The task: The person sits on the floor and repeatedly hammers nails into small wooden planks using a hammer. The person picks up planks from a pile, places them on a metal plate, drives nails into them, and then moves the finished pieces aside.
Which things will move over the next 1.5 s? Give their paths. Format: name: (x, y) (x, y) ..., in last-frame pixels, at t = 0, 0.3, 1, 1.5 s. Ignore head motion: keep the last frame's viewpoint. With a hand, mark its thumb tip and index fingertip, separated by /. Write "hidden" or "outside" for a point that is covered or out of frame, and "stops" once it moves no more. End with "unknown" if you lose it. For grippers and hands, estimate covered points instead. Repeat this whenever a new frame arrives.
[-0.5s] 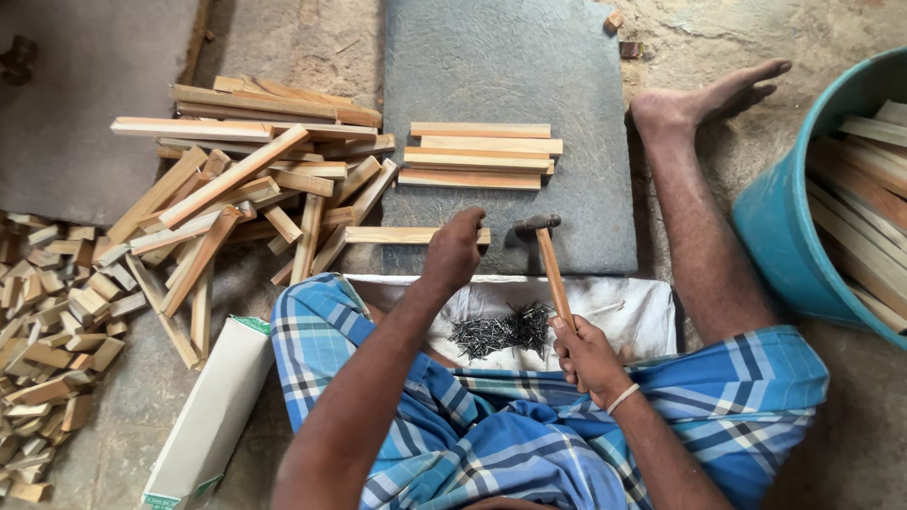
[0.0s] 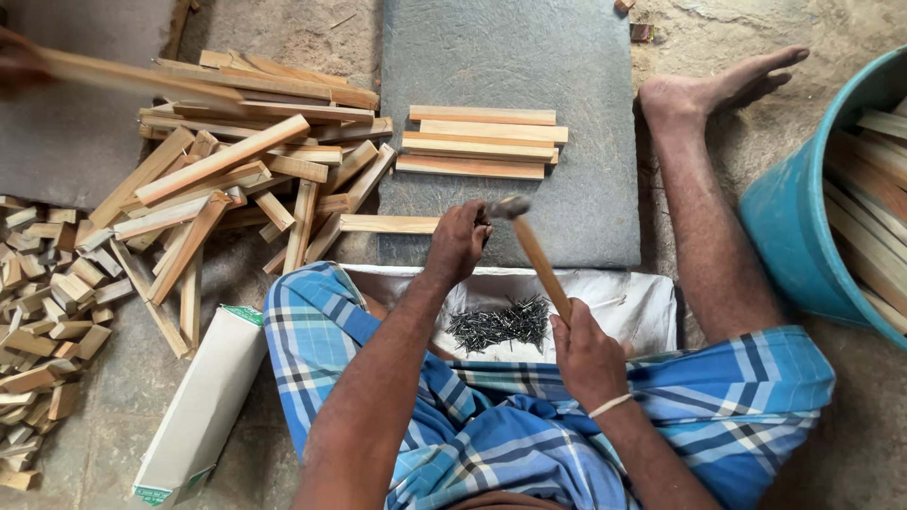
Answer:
hammer with wooden handle: (537, 258) (600, 255) (588, 259) (592, 243)
pale wooden plank: (412, 225) (415, 221) (251, 144) (193, 101)
orange-brown wooden plank: (469, 167) (469, 167) (469, 167) (489, 186)
left hand: (487, 228)/(484, 208) (487, 235)/(476, 194) (369, 168)/(375, 142) (477, 203)/(475, 182)
right hand: (553, 320)/(569, 310) (585, 324)/(599, 305) (584, 310)/(581, 328) (581, 296)/(578, 313)

